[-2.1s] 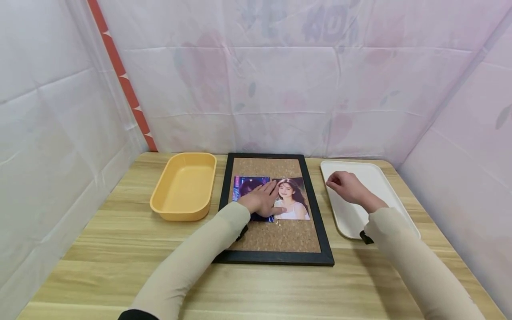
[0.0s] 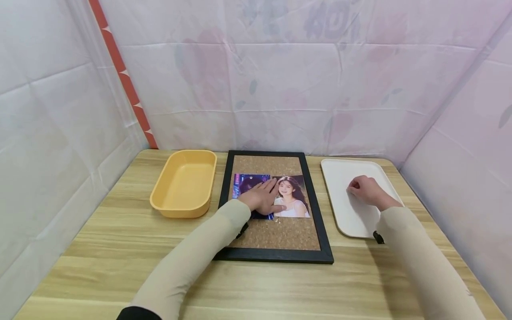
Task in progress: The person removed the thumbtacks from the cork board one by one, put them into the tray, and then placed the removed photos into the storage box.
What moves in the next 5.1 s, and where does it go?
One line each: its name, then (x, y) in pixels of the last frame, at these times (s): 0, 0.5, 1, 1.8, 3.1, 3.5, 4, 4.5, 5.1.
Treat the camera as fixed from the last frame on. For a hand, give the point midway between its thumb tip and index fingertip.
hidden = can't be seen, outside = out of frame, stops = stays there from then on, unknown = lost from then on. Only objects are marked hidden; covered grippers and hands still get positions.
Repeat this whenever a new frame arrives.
right hand: (357, 191) (357, 192) (359, 191) (328, 179) (309, 183) (308, 191) stops

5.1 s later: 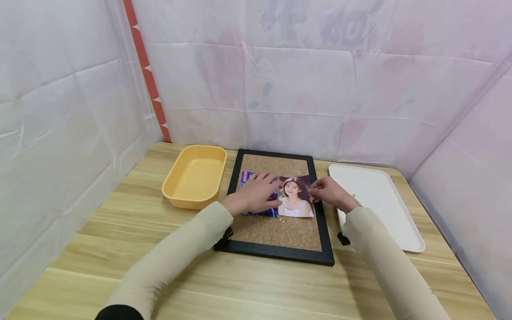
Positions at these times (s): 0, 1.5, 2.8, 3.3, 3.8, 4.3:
photo of woman in white dress: (295, 196) (296, 196) (297, 193) (294, 185) (284, 180) (271, 173)
left hand: (288, 193) (195, 180) unknown
right hand: (315, 193) (315, 192) (317, 191) (316, 182) (304, 178) (291, 171)

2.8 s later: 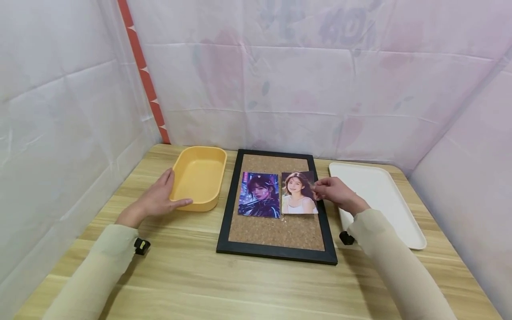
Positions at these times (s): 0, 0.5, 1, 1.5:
photo of woman in white dress: (298, 192) (295, 185) (285, 180) (272, 173)
right hand: (318, 190) (317, 182) (306, 178) (293, 171)

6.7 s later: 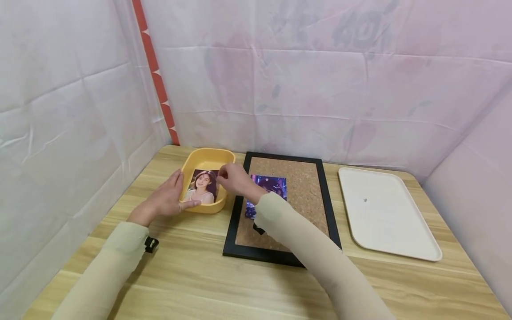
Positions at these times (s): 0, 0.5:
right hand: (220, 179) (230, 185)

